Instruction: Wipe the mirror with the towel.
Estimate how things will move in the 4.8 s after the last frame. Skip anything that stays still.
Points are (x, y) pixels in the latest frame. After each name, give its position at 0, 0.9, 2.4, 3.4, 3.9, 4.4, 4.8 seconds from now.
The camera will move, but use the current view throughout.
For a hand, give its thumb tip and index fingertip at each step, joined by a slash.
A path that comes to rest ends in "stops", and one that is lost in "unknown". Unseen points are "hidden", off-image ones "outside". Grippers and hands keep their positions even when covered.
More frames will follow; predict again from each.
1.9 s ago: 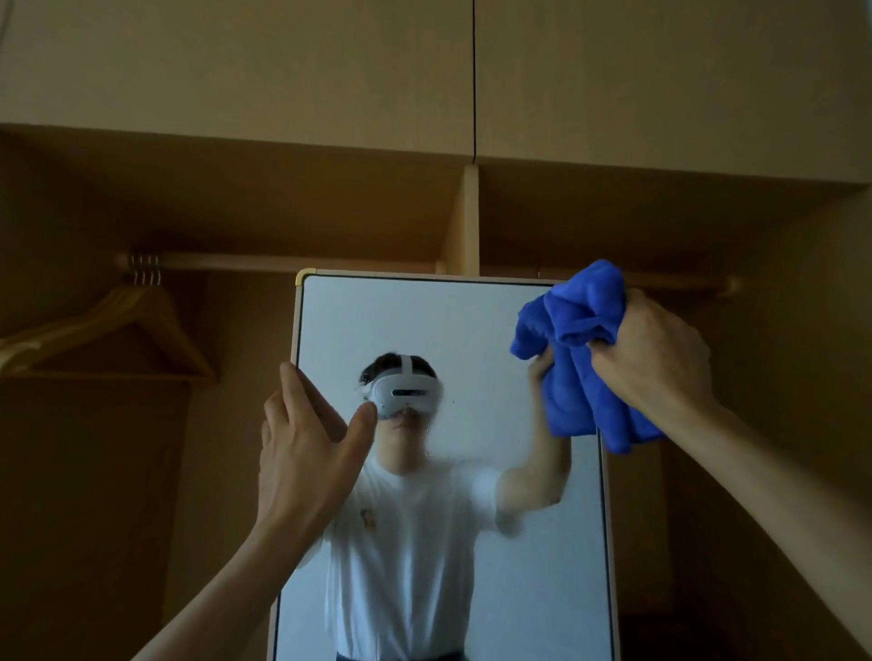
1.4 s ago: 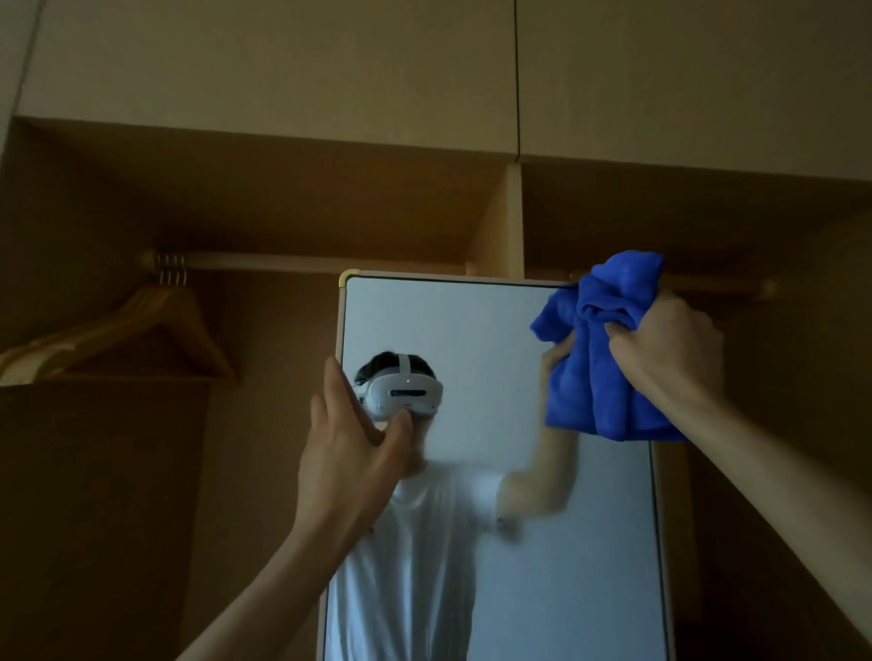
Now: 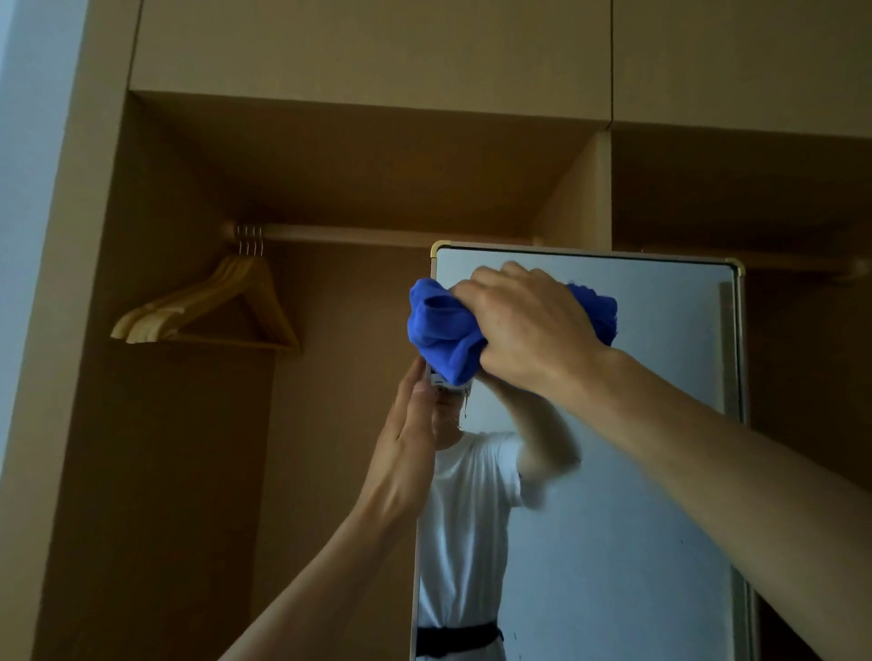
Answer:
blue towel: (470, 328) (497, 364) (620, 350) (693, 347) (712, 453) (775, 407) (762, 407)
left hand: (424, 378)/(438, 346) (461, 429)/(436, 390) (505, 460)/(422, 409) (514, 473)/(422, 425) (522, 476)/(428, 425) (505, 456)/(421, 412) (509, 443)/(419, 398)
right hand: (477, 324)/(460, 303) (502, 364)/(488, 341) (628, 348)/(605, 325) (701, 337)/(676, 317) (729, 452)/(695, 430) (765, 397)/(802, 410) (747, 394)/(780, 398)

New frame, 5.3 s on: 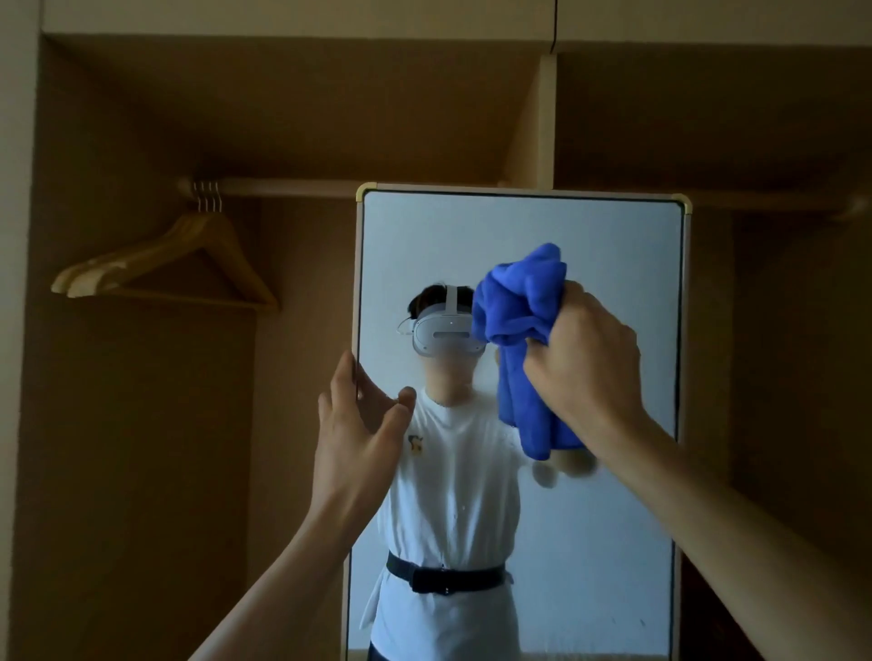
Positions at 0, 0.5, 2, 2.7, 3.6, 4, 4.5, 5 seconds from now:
blue towel: (534, 338) (424, 338) (404, 400) (436, 460) (496, 457) (547, 367) (569, 460) (605, 408)
left hand: (404, 401)/(349, 349) (377, 415)/(354, 369) (304, 402)/(365, 405) (367, 459)/(364, 413) (408, 481)/(347, 420) (413, 487)/(347, 426) (434, 496)/(350, 439) (422, 491)/(348, 437)
right hand: (535, 328)/(540, 312) (430, 329)/(441, 309) (420, 390)/(401, 374) (459, 454)/(431, 434) (514, 444)/(487, 425) (555, 359)/(538, 344) (579, 452)/(559, 440) (613, 398)/(593, 382)

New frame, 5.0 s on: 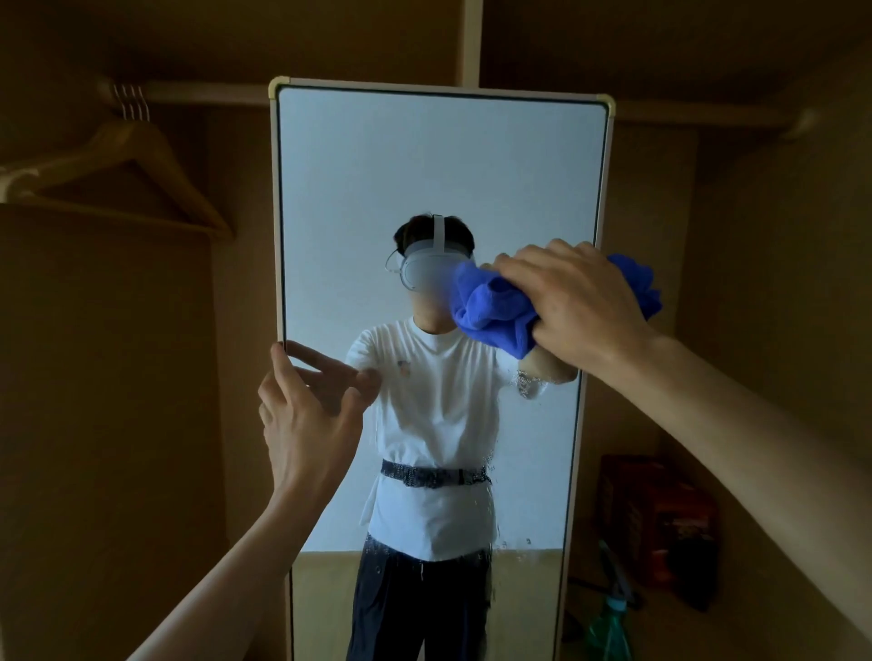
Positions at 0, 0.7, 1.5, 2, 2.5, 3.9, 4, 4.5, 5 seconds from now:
blue towel: (514, 309) (554, 296) (586, 353) (568, 342) (427, 329) (307, 432) (307, 430) (315, 365) (343, 412)
left hand: (350, 389)/(277, 341) (351, 390)/(279, 342) (336, 395)/(272, 345) (323, 393)/(274, 341) (306, 406)/(278, 345) (236, 378)/(298, 391) (235, 383)/(299, 392) (233, 396)/(292, 400) (255, 406)/(292, 400)
right hand: (521, 300)/(504, 285) (567, 296)/(542, 267) (595, 343)/(602, 353) (567, 334)/(586, 321) (431, 322)/(432, 303) (319, 428)/(309, 407) (322, 428)/(309, 408) (334, 355)/(324, 335) (353, 401)/(339, 374)

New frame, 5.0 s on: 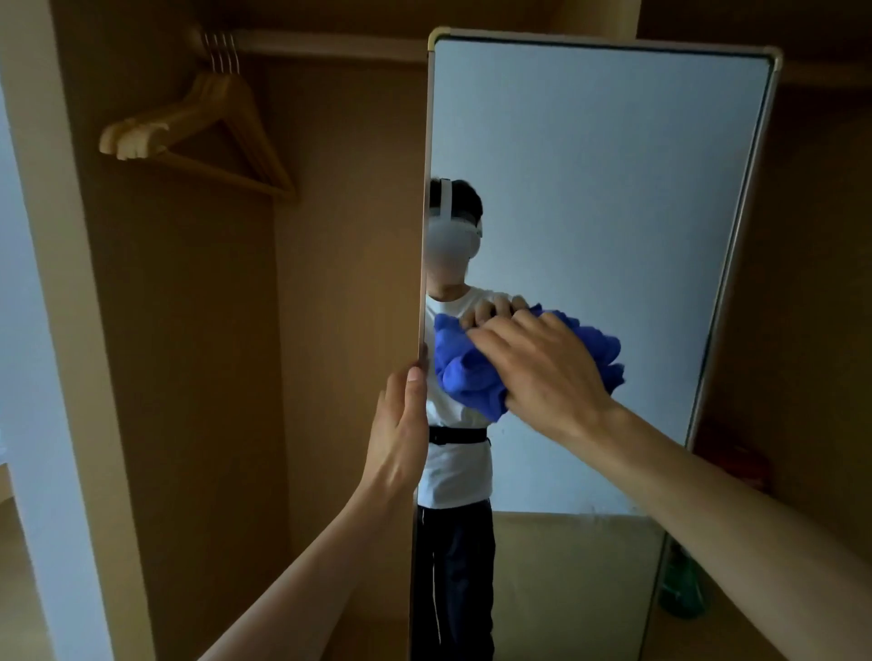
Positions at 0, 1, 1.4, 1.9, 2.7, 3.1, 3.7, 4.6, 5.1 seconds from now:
blue towel: (490, 371) (586, 318) (590, 400) (629, 345) (653, 375) (676, 355) (686, 398) (666, 366) (526, 364)
left hand: (411, 364)/(430, 360) (487, 395)/(423, 354) (493, 409)/(417, 366) (493, 411)/(414, 372) (490, 421)/(417, 379) (490, 425)/(417, 384) (488, 421)/(418, 381) (485, 425)/(417, 377) (456, 413)/(417, 376)
right hand: (502, 360)/(483, 334) (603, 316)/(584, 287) (605, 390)/(588, 372) (635, 331)/(615, 308) (665, 366)/(636, 344) (683, 345)/(662, 327) (691, 395)/(673, 378) (669, 377)/(688, 341) (538, 382)/(549, 351)

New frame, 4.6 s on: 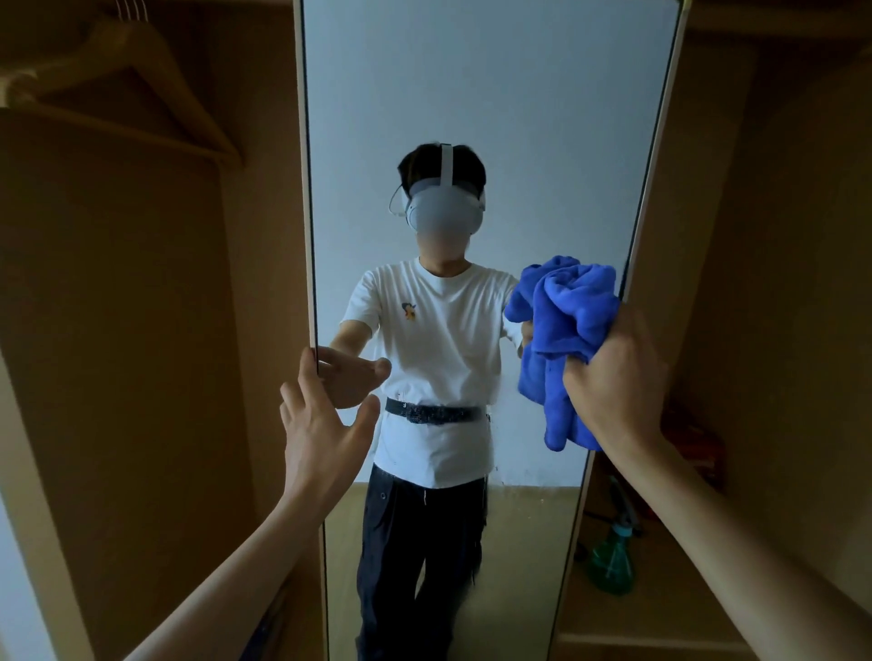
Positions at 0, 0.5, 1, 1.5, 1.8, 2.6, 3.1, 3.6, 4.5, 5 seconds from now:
blue towel: (571, 341) (419, 336) (337, 345) (339, 371) (342, 451) (353, 382) (375, 457) (404, 391) (468, 381) (479, 455)
left hand: (373, 398)/(312, 347) (339, 385)/(310, 346) (303, 375)/(315, 348) (268, 379)/(324, 384) (285, 398)/(325, 398) (279, 418)/(325, 427) (307, 432)/(327, 430) (325, 445)/(325, 422) (361, 462)/(317, 427) (367, 467)/(312, 431)
right hand: (573, 353)/(594, 315) (430, 355)/(442, 322) (358, 364)/(360, 322) (352, 362)/(345, 348) (350, 454)/(336, 428) (363, 374)/(359, 363) (381, 454)/(366, 434) (415, 383)/(404, 374) (482, 374)/(465, 361) (489, 459)/(468, 434)

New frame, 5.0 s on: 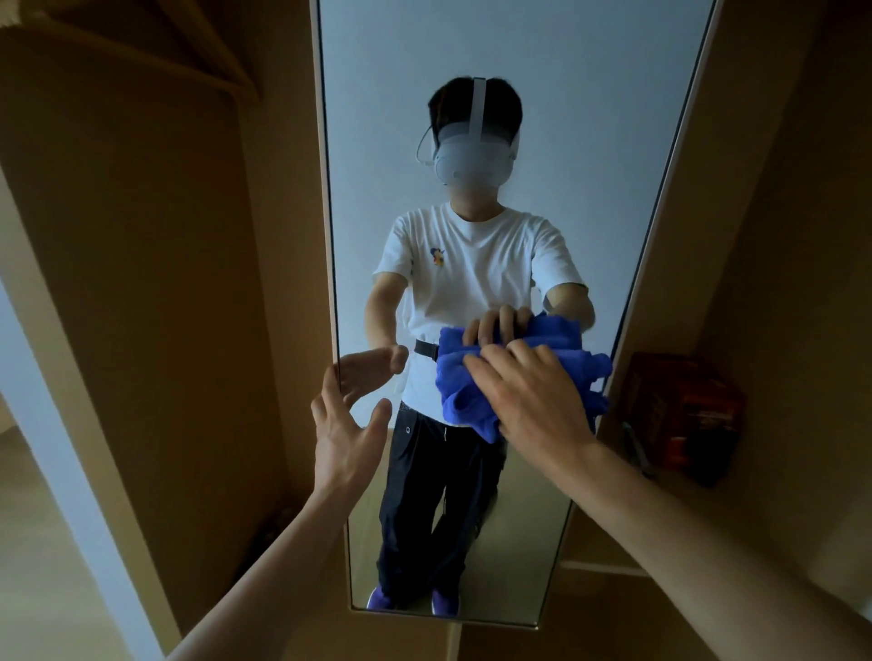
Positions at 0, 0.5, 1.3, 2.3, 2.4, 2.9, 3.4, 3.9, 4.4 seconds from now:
blue towel: (490, 388) (519, 347) (530, 406) (565, 420) (562, 400) (610, 366) (568, 364) (431, 356) (336, 368)
left hand: (383, 398)/(331, 363) (391, 397)/(330, 365) (394, 406)/(329, 368) (393, 408)/(329, 370) (391, 408)/(329, 370) (389, 382)/(329, 348) (388, 404)/(330, 354) (363, 431)/(340, 361) (345, 431)/(356, 392)
right hand: (500, 392)/(481, 369) (532, 337)/(512, 324) (539, 408)/(518, 383) (576, 424)/(561, 393) (584, 422)/(578, 388) (612, 386)/(628, 356) (564, 371)/(579, 359) (437, 379)/(447, 336) (351, 396)/(357, 346)

